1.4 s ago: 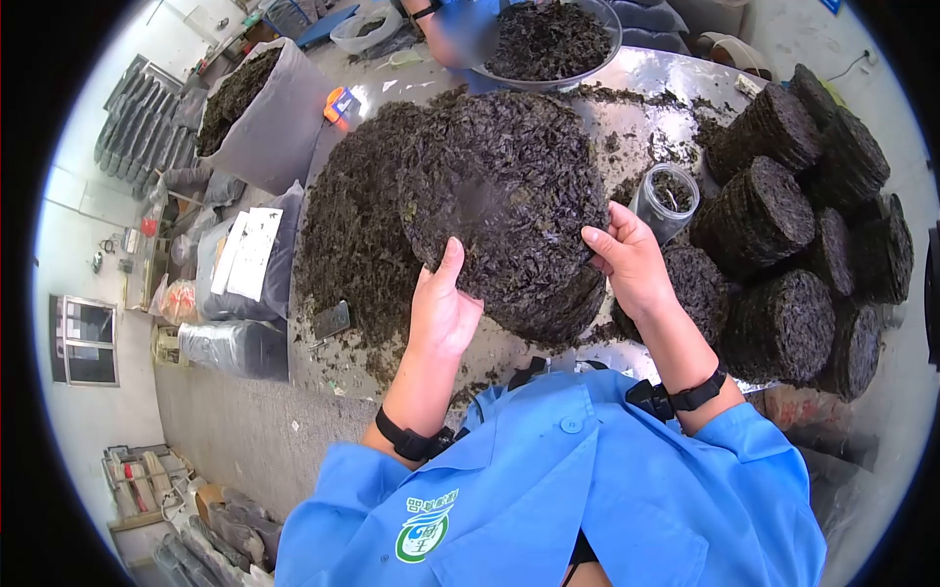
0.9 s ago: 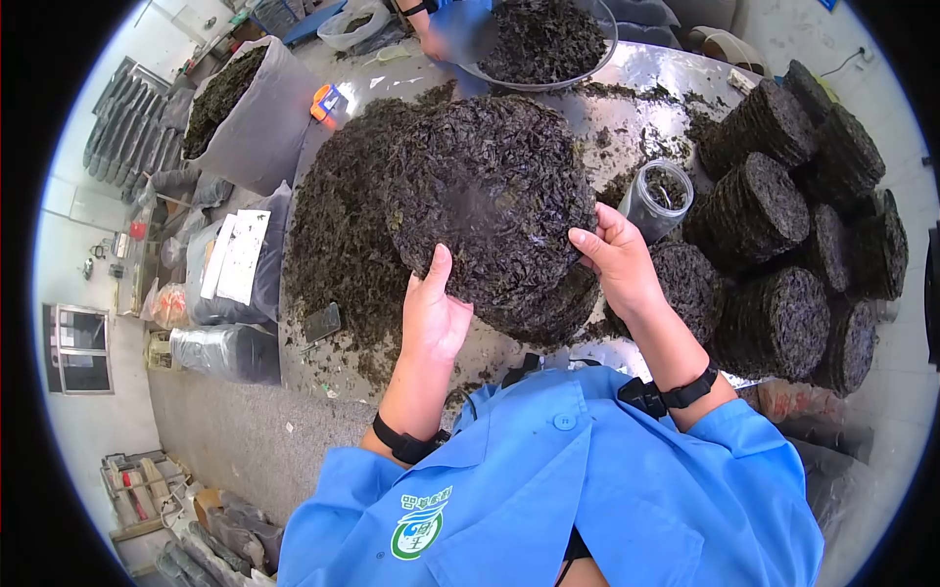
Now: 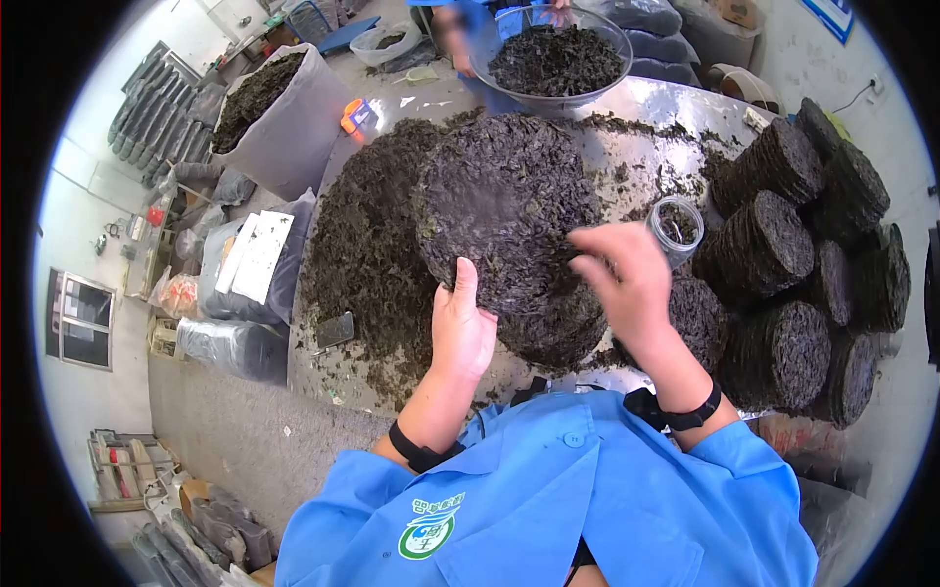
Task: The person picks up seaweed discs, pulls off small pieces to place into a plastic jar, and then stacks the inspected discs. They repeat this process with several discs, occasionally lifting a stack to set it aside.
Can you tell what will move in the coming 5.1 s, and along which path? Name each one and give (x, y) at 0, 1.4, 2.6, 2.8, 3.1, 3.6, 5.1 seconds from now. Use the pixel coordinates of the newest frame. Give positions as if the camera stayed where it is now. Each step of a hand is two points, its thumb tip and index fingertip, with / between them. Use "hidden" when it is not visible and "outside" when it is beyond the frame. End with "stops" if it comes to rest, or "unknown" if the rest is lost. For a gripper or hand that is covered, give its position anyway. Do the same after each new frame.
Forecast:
dark round seaweed disc: (507, 213) (650, 246) (690, 315) stops
dark round seaweed disc: hidden (528, 251) (546, 263) (511, 216) (499, 232) (515, 235) (550, 275)
left hand: (461, 257)/(481, 241) (551, 315)/(552, 264) (534, 348)/(539, 284) (480, 285)/(473, 246) (441, 264)/(448, 245) (461, 266)/(468, 247) (535, 284)/(533, 281)
right hand: (578, 261)/(587, 228) (703, 258)/(700, 233) (594, 262)/(600, 229) (607, 236)/(595, 213) (580, 251)/(579, 233) (590, 253)/(590, 244) (553, 238)/(541, 222)

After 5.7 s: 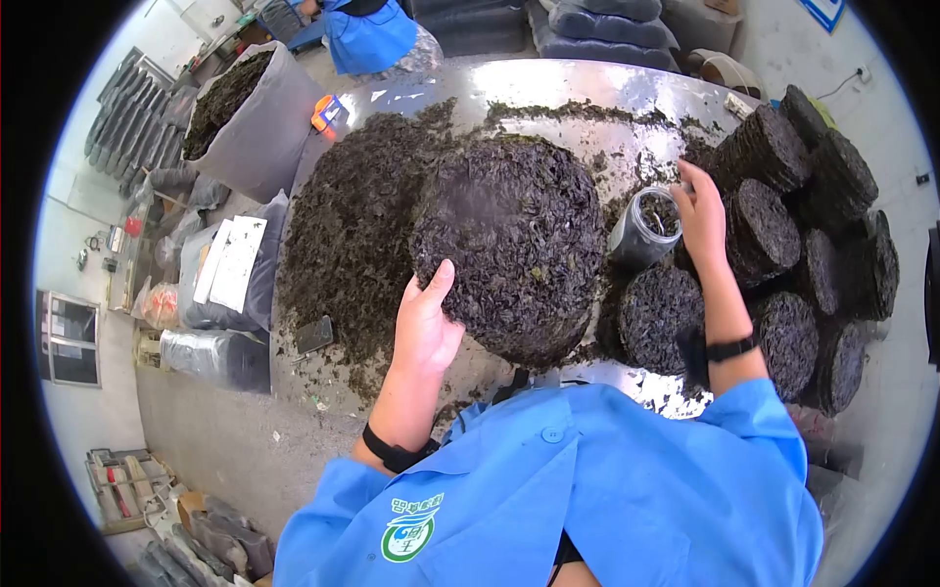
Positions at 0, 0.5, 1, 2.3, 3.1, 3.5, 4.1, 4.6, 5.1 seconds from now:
dark round seaweed disc: (510, 239) (681, 295) (674, 306) stops
dark round seaweed disc: hidden (525, 279) (514, 281) (483, 253) (486, 225) (492, 226) (539, 233) (581, 261) (528, 255)
left hand: (445, 255)/(452, 236) (522, 358)/(527, 297) (518, 361)/(521, 308) (415, 299)/(425, 275) (448, 280)/(459, 268) (464, 276)/(472, 265) (487, 287)/(495, 273) (494, 294)/(510, 262) (476, 268)/(483, 248)
right hand: (672, 187)/(681, 165) (725, 313)/(737, 292) (540, 295)/(533, 278) (563, 254)/(560, 246) (571, 268)/(572, 242) (519, 293)/(523, 288) (658, 205)/(647, 188) (650, 256)/(650, 221) (498, 263)/(504, 236)

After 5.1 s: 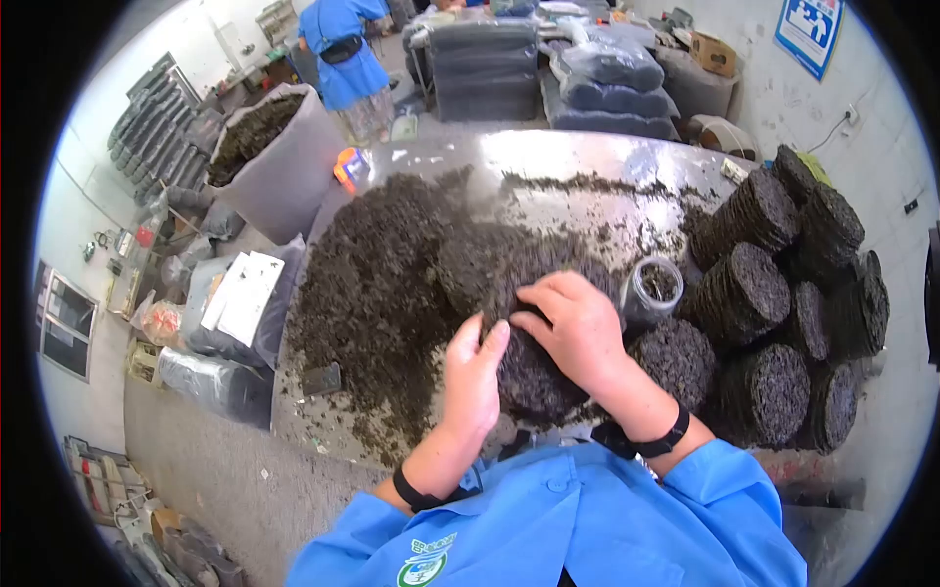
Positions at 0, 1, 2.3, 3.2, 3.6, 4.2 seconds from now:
dark round seaweed disc: (546, 316) (541, 325) (669, 374) (681, 370) stops
dark round seaweed disc: hidden hidden (535, 343) (534, 341) (489, 262) (496, 294)
left hand: (503, 324)/(508, 309) (461, 323)/(467, 311) (551, 414)/(551, 356) (549, 403)/(548, 360) (446, 314)/(447, 288) (418, 330)/(429, 304)
right hand: (523, 321)/(528, 299) (679, 264)/(681, 262) (660, 338)/(670, 312) (592, 340)/(606, 306) (595, 321)/(597, 289) (578, 314)/(588, 304)

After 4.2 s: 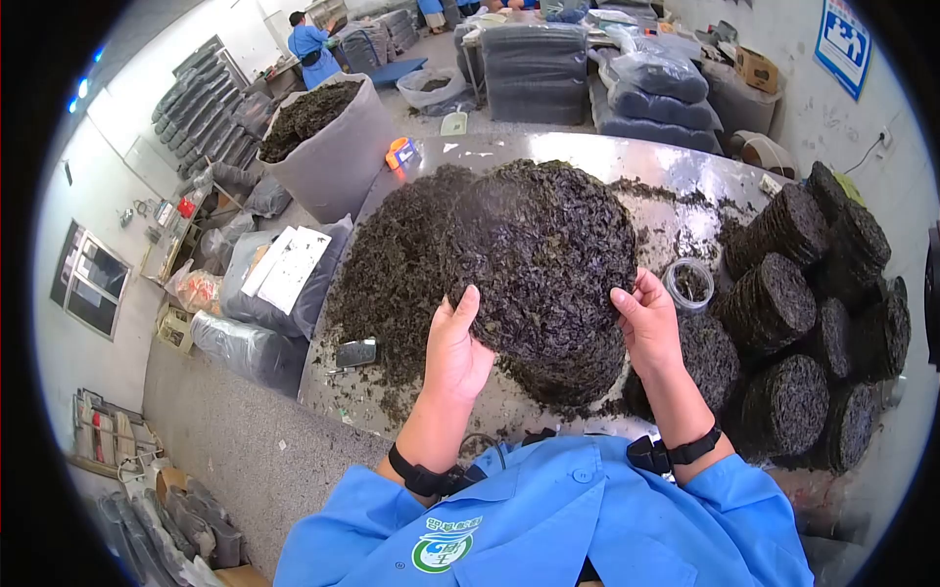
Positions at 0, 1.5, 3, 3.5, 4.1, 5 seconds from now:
dark round seaweed disc: (540, 261) (535, 274) (607, 289) (702, 367) stops
left hand: (468, 285)/(479, 265) (474, 292)/(492, 280) (532, 342)/(528, 311) (528, 358)/(521, 309) (568, 398)/(569, 352) (569, 402)/(571, 356)
right hand: (613, 287)/(622, 279) (577, 330)/(554, 306) (664, 298)/(661, 279) (667, 323)/(684, 278) (588, 344)/(602, 305) (593, 325)/(609, 285)

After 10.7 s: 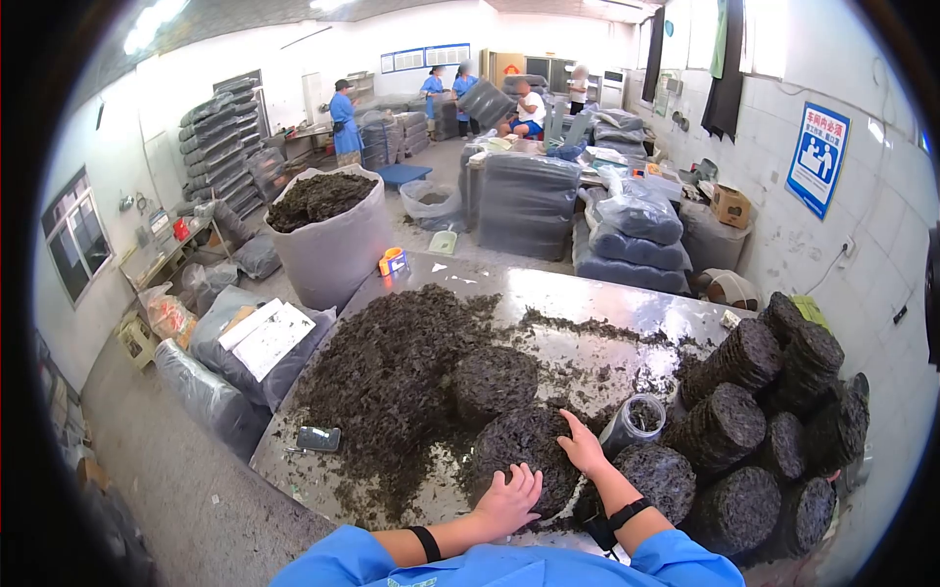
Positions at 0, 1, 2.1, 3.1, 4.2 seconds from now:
dark round seaweed disc: (526, 456) (526, 456) (526, 456) (464, 401) (503, 420)
left hand: (536, 514)/(537, 473) (538, 510)/(537, 472) (525, 492)/(536, 469) (426, 434)/(421, 417) (454, 441)/(476, 430)
right hand: (558, 439)/(564, 410) (553, 438)/(566, 409) (555, 434)/(564, 409) (557, 433)/(557, 409) (550, 464)/(530, 440)

